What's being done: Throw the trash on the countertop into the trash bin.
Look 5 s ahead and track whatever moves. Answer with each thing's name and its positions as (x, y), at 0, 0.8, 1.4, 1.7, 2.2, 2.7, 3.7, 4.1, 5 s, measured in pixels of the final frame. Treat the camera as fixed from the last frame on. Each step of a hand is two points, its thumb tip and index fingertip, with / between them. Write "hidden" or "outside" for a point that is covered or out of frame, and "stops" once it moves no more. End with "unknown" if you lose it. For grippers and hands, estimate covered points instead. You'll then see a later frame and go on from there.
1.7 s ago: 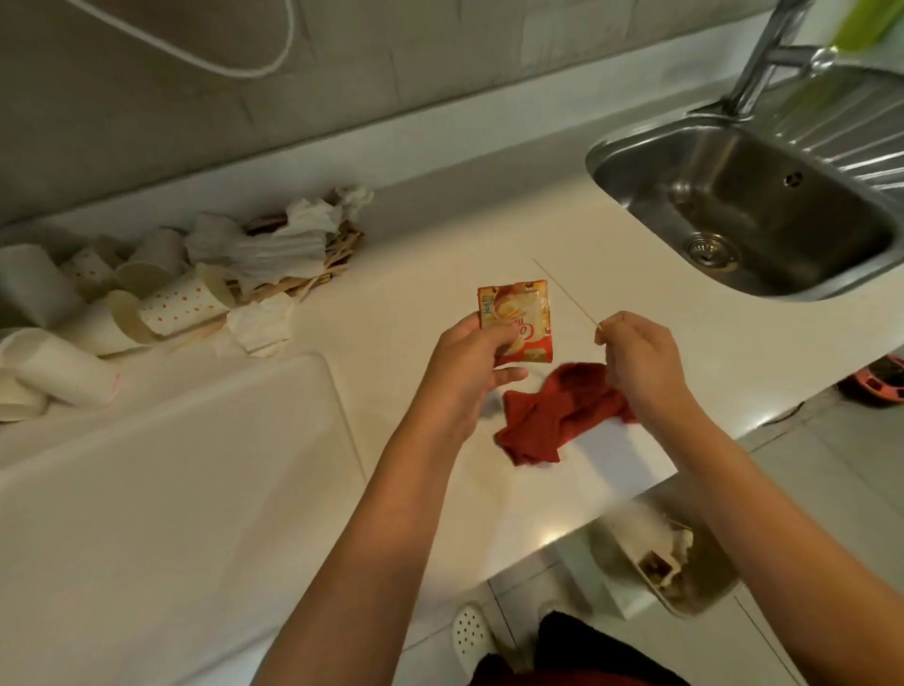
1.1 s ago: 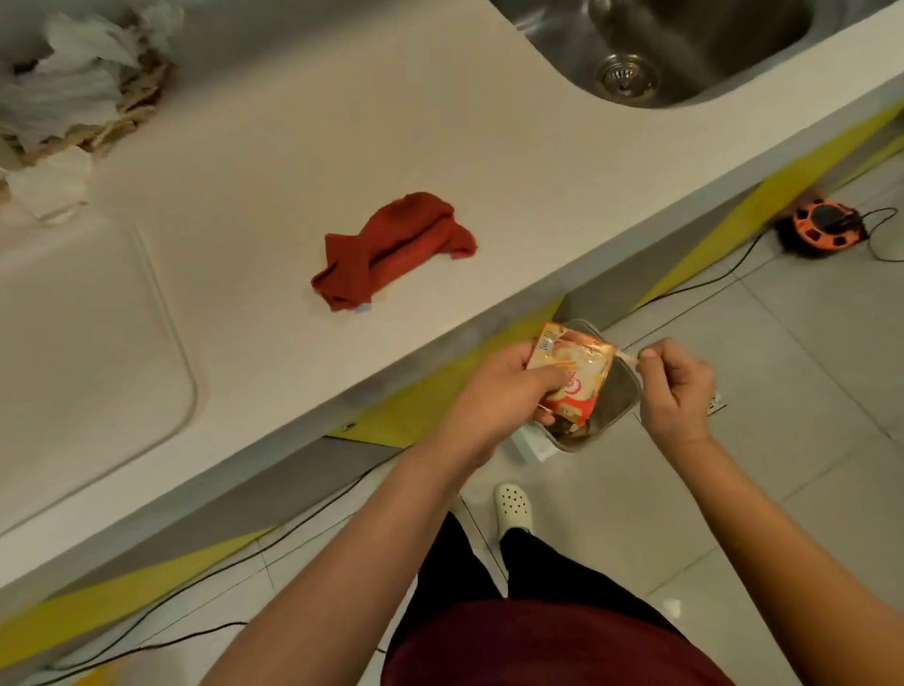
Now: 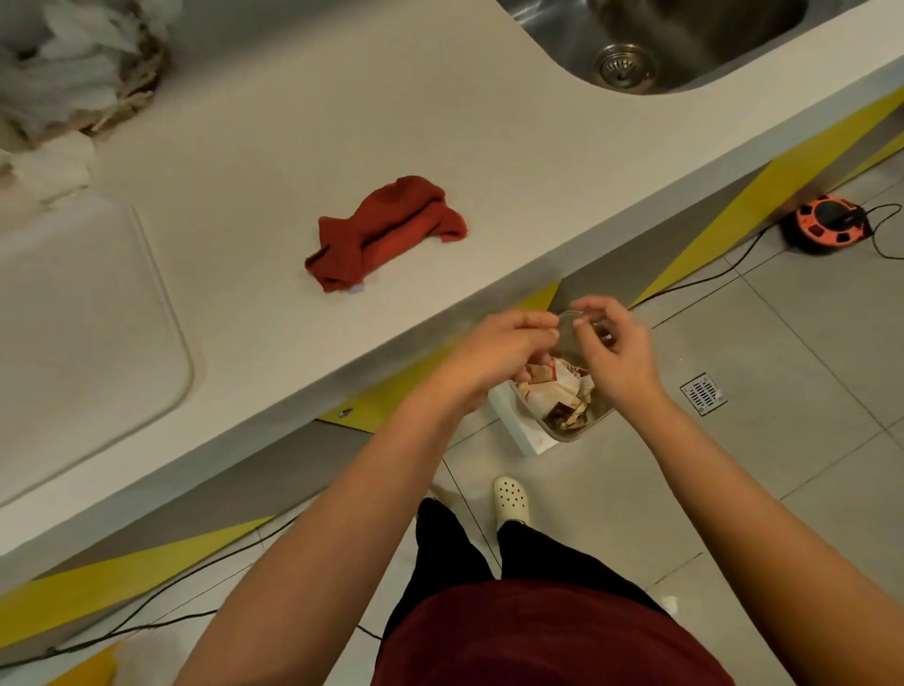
large white paper towel: (64, 88) (64, 88) (64, 88) (77, 86) (91, 99) (33, 43) outside (80, 65) (553, 320)
crumpled white tissue: (89, 28) (89, 28) (89, 28) (89, 28) (70, 37) outside outside outside (628, 200)
left hand: (547, 326)/(557, 314) outside outside (23, 100)/outside (16, 81)/(14, 72) outside outside outside (454, 345)/(477, 345)
right hand: (574, 314)/(566, 298) (177, 159)/(164, 154) (122, 68)/(114, 49) (92, 40)/outside (70, 41)/(63, 18) outside outside outside (640, 208)/(647, 193)

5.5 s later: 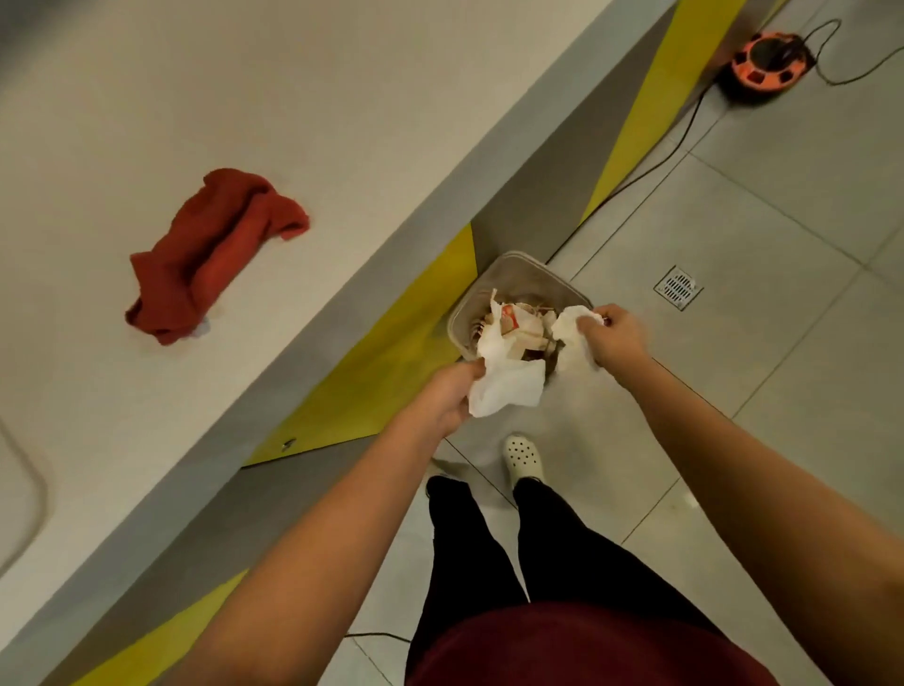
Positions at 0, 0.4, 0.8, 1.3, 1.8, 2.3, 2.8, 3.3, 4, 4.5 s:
large white paper towel: (506, 373) (515, 347) (521, 358) stops
crumpled white tissue: (573, 331) (552, 320) (542, 329) hidden hidden hidden hidden hidden hidden hidden
left hand: (488, 375)/(500, 373) (503, 335)/(504, 337) (480, 342)/(489, 346) (422, 248)/(418, 224) outside outside outside outside outside outside
right hand: (584, 317)/(588, 316) (562, 304)/(574, 301) (562, 335)/(562, 325) (483, 195)/(476, 170) outside outside outside outside outside outside

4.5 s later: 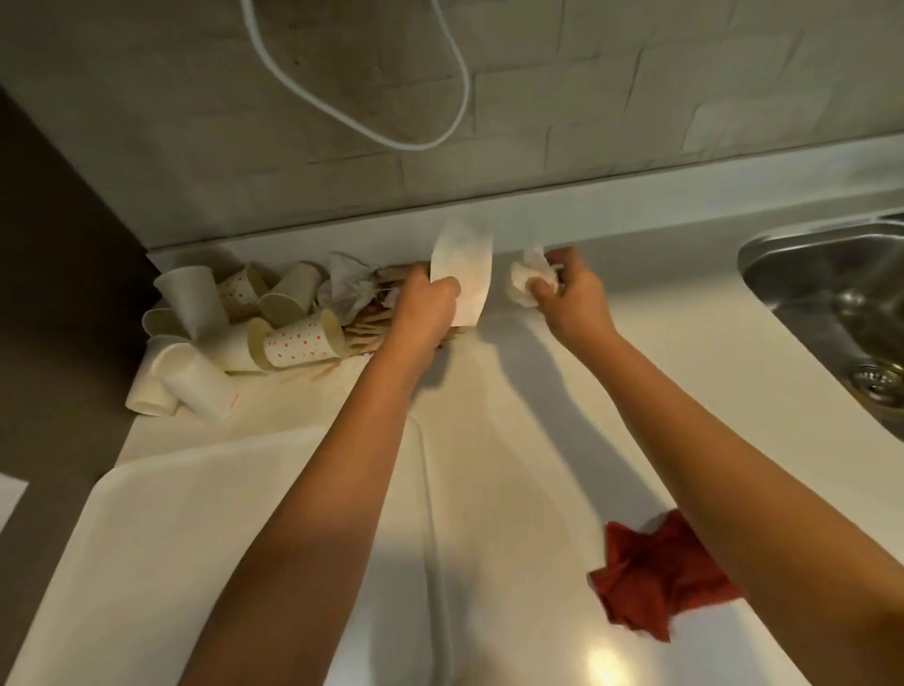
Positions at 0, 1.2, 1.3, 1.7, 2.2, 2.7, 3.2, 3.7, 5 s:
flat folded white napkin: (462, 269) outside outside outside outside stops
small crumpled white tissue: (531, 277) outside outside outside hidden hidden hidden hidden hidden
creased white napkin: (386, 386) (386, 386) (386, 386) (386, 386) (386, 386) (386, 386) (386, 386) (386, 386) (359, 321)
small white paper piece: (433, 310) (433, 310) (433, 310) (433, 310) (433, 310) (433, 310) (433, 310) (433, 310) (412, 294)
left hand: (455, 292)/(453, 273) outside outside outside outside outside (498, 436)/(509, 417) (367, 386)/(371, 366) (353, 319)/(358, 313)
right hand: (537, 281)/(543, 263) outside outside outside outside outside (600, 459)/(596, 444) (473, 391)/(470, 376) (437, 268)/(432, 261)

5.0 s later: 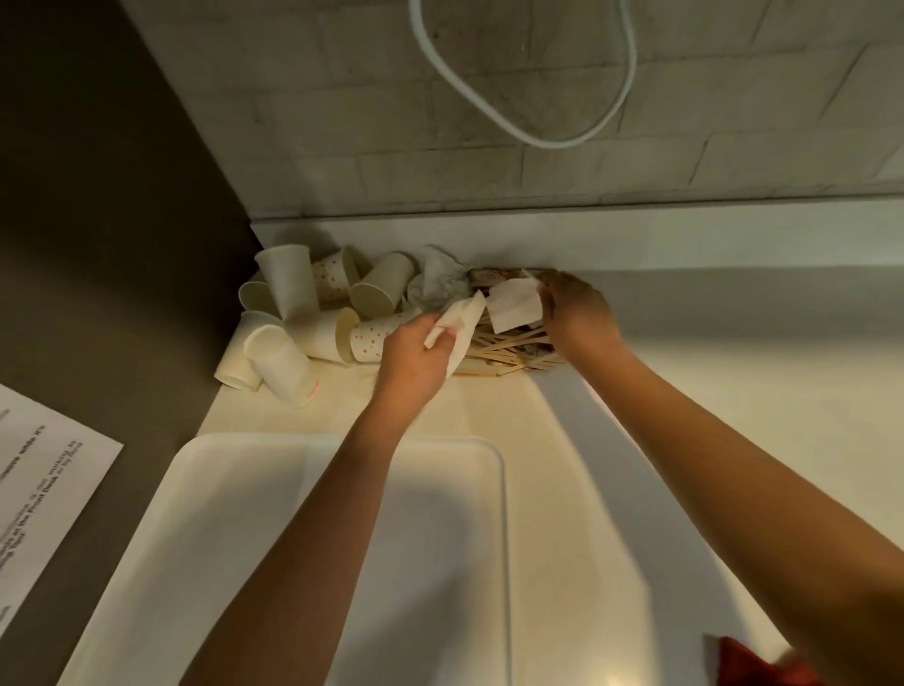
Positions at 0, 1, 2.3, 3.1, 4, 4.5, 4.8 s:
creased white napkin: (456, 328) outside outside outside hidden hidden hidden
small white paper piece: (514, 304) (775, 571) outside outside stops
left hand: (450, 324)/(454, 317) (734, 644)/(768, 647) outside outside (467, 447)/(472, 422) (458, 392)/(462, 365) (449, 379)/(450, 335)
right hand: (547, 279)/(539, 268) (877, 640)/outside outside outside (611, 507)/(607, 475) (552, 380)/(548, 352) (510, 374)/(505, 331)

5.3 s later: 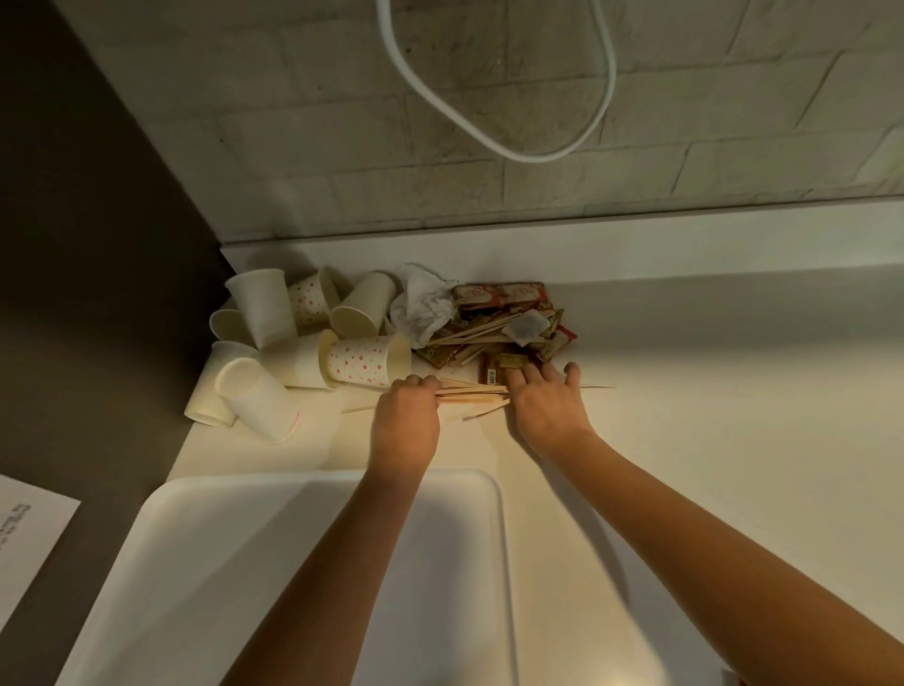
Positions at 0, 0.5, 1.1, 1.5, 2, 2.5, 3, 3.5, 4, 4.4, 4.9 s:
wooden stirrer: (445, 397) (446, 406) (453, 399) (480, 424) outside outside outside hidden hidden hidden hidden
bunch of wooden stirrers: (501, 389) (526, 387) (571, 363) (695, 393) outside outside outside outside stops
left hand: (432, 391)/(434, 376) (419, 401)/(426, 390) (417, 394)/(435, 382) (473, 453)/(489, 463) outside outside outside outside outside outside (643, 604)/(662, 601)
right hand: (521, 396)/(516, 381) (546, 396)/(538, 382) (590, 387)/(583, 388) (716, 428)/(696, 436) outside outside outside outside outside outside (781, 652)/(767, 629)

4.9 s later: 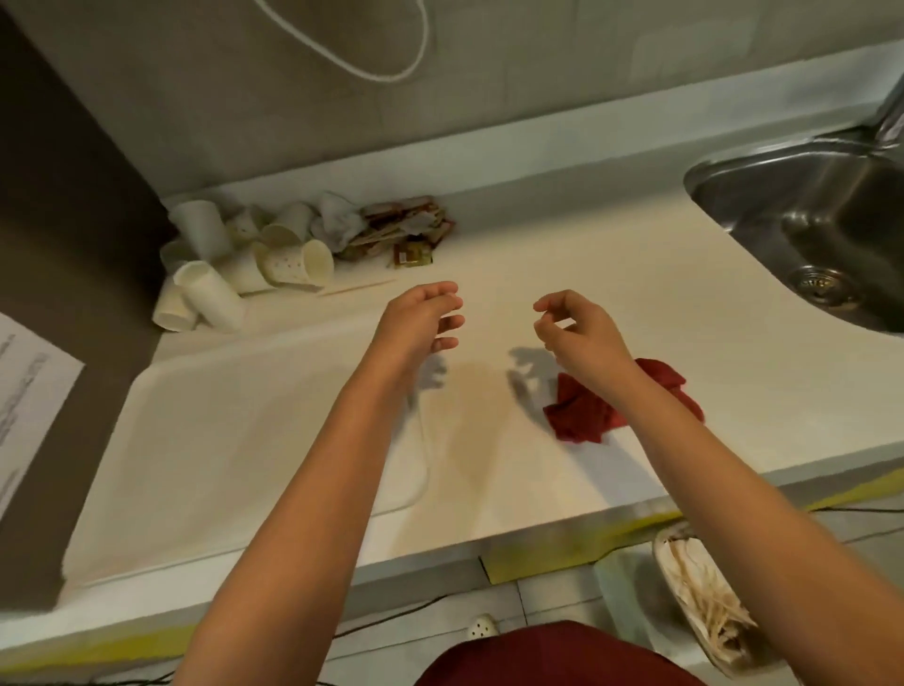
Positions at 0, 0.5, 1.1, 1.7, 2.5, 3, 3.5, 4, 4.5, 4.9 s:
wooden stirrer: (356, 287) (356, 287) (352, 291) (350, 281) (528, 313) (815, 479) (729, 618) hidden hidden hidden
gold and brown sachet: (412, 253) (412, 253) (403, 257) (424, 272) (582, 318) outside (806, 643) (744, 604) (687, 568) (687, 568)
left hand: (447, 300)/(452, 289) (325, 281)/(329, 272) (335, 284)/(343, 283) (319, 281)/(332, 273) (506, 334)/(524, 316) (779, 505)/(815, 504) (722, 630)/(722, 623) (773, 587)/(773, 574) (740, 420)/(759, 413) (511, 312)/(520, 301)
right hand: (535, 318)/(527, 309) (435, 289)/(435, 274) (399, 267)/(405, 255) (413, 280)/(426, 261) (593, 313)/(572, 290) outside (848, 646)/(834, 621) (803, 586)/(797, 562) (780, 403)/(780, 386) (565, 323)/(561, 309)

